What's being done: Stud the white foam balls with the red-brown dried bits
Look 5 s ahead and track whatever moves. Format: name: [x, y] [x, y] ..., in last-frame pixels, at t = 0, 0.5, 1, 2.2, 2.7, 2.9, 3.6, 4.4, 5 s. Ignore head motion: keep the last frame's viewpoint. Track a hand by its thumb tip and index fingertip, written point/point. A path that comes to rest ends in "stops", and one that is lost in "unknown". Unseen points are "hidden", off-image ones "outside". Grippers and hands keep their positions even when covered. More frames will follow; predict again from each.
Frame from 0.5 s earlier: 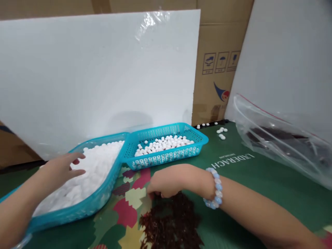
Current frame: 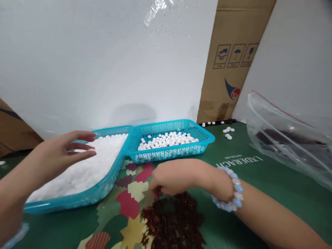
white foam ball: hidden [112, 158] [106, 166] [132, 169] [135, 171] [135, 175] [131, 188] [130, 184] [138, 189]
red-brown dried bit: hidden hidden hidden [164, 179] [146, 178] [146, 179] [144, 183] [141, 188] [145, 191]
left hand: [97, 149]/[95, 142] [113, 164]/[114, 152] [116, 179]/[112, 160] [131, 176]/[136, 154] [138, 170]/[142, 166] [136, 172]/[141, 169] [134, 182]/[142, 189] [135, 184]/[133, 185] [142, 186]/[141, 201]
right hand: [165, 188]/[156, 200] [155, 191]/[145, 203] [157, 191]/[154, 196] [163, 175]/[164, 186] [147, 178]/[145, 186] [146, 177]/[145, 187] [140, 190]/[139, 202] [140, 183]/[146, 195] [143, 188]/[156, 204]

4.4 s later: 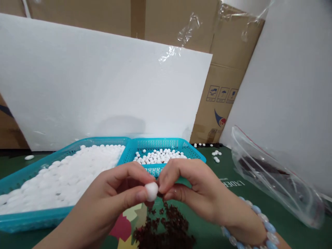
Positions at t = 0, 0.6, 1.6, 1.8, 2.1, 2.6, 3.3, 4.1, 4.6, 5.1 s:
white foam ball: [151, 191] [156, 196] [158, 196] [159, 197] [157, 193] [157, 195] [148, 185] [166, 192] hidden hidden
red-brown dried bit: [160, 194] [164, 198] [166, 199] [166, 201] hidden hidden hidden hidden hidden hidden
left hand: [154, 192]/[155, 192] [157, 195]/[162, 205] [158, 194]/[159, 207] [158, 196]/[159, 208] [153, 195]/[162, 205] [149, 196]/[156, 219] [149, 190]/[142, 189] [159, 228]/[169, 208] unknown
right hand: [159, 190]/[165, 201] [161, 195]/[174, 208] [166, 192]/[170, 212] [164, 191]/[172, 209] [163, 188]/[175, 207] [168, 185]/[176, 207] [155, 177]/[151, 184] [166, 185]/[164, 185] unknown

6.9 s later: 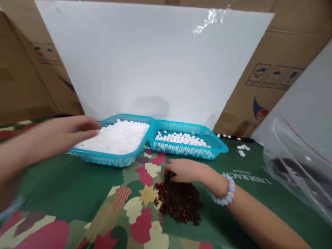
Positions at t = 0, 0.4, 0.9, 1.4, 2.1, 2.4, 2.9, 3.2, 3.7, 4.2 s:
white foam ball: hidden hidden hidden hidden hidden hidden hidden hidden [194, 109] [203, 119]
red-brown dried bit: hidden hidden hidden hidden hidden hidden hidden hidden [203, 127] [211, 124]
right hand: [174, 180]/[167, 178] [173, 178]/[169, 178] [175, 172]/[176, 178] [177, 173]/[177, 176] [178, 167]/[181, 170] [179, 166]/[182, 169] [175, 173]/[170, 168] [174, 166]/[164, 160] [202, 130]/[214, 119] [210, 128]/[226, 118]

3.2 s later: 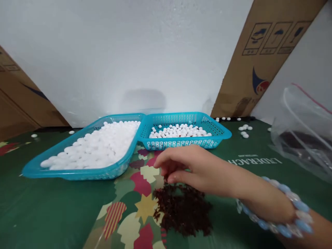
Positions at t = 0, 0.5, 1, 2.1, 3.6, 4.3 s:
white foam ball: hidden [179, 96] [195, 110] [186, 115] [193, 121] [204, 126]
red-brown dried bit: hidden [197, 121] [209, 116] [201, 112] [203, 124] hidden
right hand: [169, 175]/[155, 173] [196, 124]/[212, 106] unknown

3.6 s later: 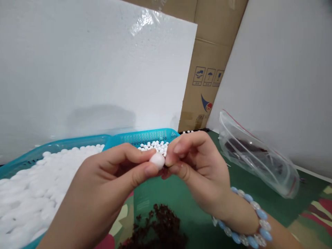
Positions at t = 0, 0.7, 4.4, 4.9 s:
white foam ball: [157, 161] [167, 171] hidden hidden
left hand: [154, 162]/[154, 160] [165, 172]/[170, 178] outside outside
right hand: [166, 165]/[179, 162] [177, 167]/[195, 177] unknown

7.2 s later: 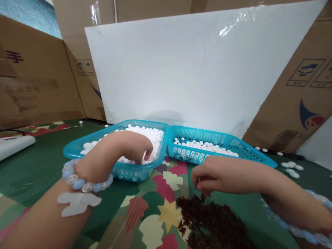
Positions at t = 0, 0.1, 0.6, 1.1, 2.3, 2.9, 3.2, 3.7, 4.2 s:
white foam ball: hidden hidden [178, 146] [213, 117] [247, 111] hidden [279, 121] [269, 129] [266, 124]
red-brown dried bit: hidden hidden hidden [215, 196] [286, 131] hidden hidden [295, 130] [290, 129]
left hand: [140, 158]/[147, 164] [141, 159]/[148, 162] [179, 147]/[179, 146] [215, 116]/[218, 113] [251, 127]/[247, 110] unknown
right hand: [202, 185]/[200, 196] [200, 180]/[199, 192] [214, 205]/[202, 209] [228, 194]/[225, 203] unknown

